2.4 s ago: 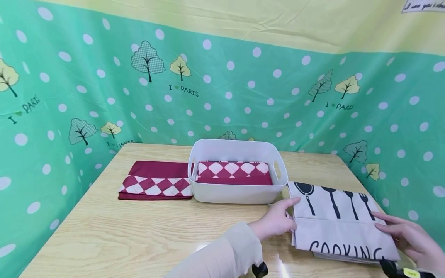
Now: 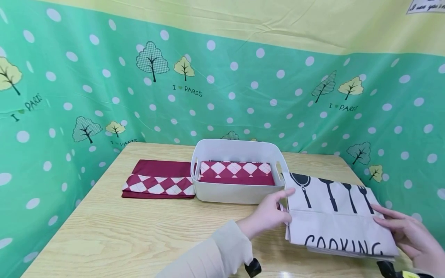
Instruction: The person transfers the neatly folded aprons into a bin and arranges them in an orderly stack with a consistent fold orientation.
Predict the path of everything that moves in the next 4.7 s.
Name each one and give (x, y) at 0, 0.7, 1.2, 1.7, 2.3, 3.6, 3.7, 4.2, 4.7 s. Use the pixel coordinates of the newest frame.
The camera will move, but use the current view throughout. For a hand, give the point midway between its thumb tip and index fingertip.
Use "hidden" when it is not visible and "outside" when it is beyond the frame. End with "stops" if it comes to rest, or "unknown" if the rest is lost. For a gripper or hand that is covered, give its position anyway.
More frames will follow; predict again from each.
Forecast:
white apron with black utensil print: (338, 215) (329, 210) (322, 208) (317, 206) (308, 202) (288, 196) (286, 196) (276, 195) (268, 195)
left hand: (293, 206) (284, 200) (277, 197) (271, 195) (262, 191) (241, 188) (240, 188) (230, 187) (224, 185)
right hand: (374, 213) (367, 207) (362, 206) unknown

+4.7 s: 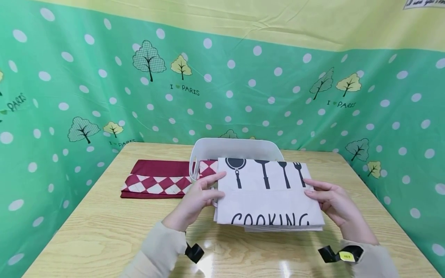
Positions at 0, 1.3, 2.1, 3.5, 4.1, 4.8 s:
white apron with black utensil print: (266, 193) (248, 182) (243, 174) (239, 162) stops
left hand: (222, 184) (205, 173) (201, 165) (199, 151) stops
right hand: (304, 187) (283, 178) (279, 170) (275, 154) (273, 152) (272, 155)

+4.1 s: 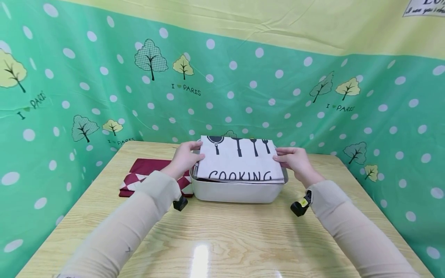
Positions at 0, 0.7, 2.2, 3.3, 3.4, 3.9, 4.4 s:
white apron with black utensil print: (239, 159) (239, 162) (233, 169) stops
left hand: (200, 148) (201, 150) (188, 141) (170, 141) (167, 142) (154, 147) (147, 154)
right hand: (273, 153) (272, 157) (266, 156) (249, 161) (247, 161) (238, 167) (230, 174)

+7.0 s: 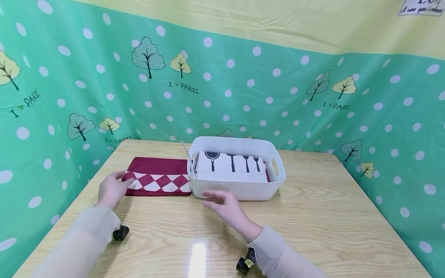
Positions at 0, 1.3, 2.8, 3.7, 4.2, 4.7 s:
maroon apron with diamond pattern: (157, 177) (158, 177) (154, 189) (152, 198) (150, 204) (145, 212)
left hand: (122, 176) (121, 185) (112, 197) (107, 206) (104, 213) (99, 221)
right hand: (199, 199) (201, 193) (198, 203) (197, 205) (195, 206) (192, 210)

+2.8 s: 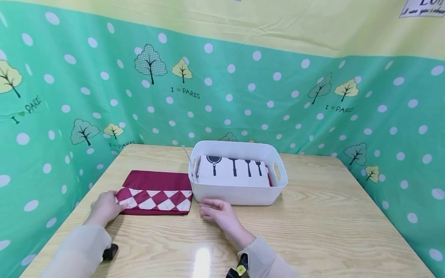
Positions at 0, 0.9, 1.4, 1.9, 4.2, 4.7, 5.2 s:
maroon apron with diamond pattern: (155, 193) (153, 202) (151, 208) (146, 216) (144, 220) (144, 220) (143, 217)
left hand: (114, 201) (110, 210) (106, 216) (101, 225) unknown
right hand: (199, 207) (198, 209) (196, 210) (193, 214) (186, 212) (179, 218) (175, 220)

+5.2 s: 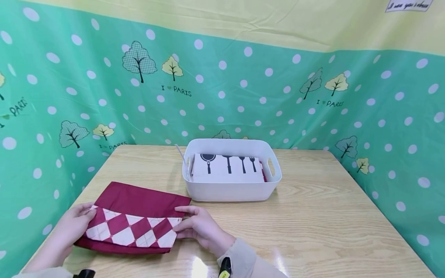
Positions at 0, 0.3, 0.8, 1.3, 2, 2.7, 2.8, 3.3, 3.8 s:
maroon apron with diamond pattern: (136, 219) (136, 215) (135, 213) (137, 209) (148, 200) (161, 195) (163, 195) (173, 191) (184, 186)
left hand: (88, 207) (86, 203) (82, 199) (81, 195) (92, 189) (106, 183) (109, 182) (119, 181) (130, 175)
right hand: (170, 220) (169, 217) (168, 217) (171, 212) (188, 197) (203, 184) (204, 183) (216, 177) (226, 173)

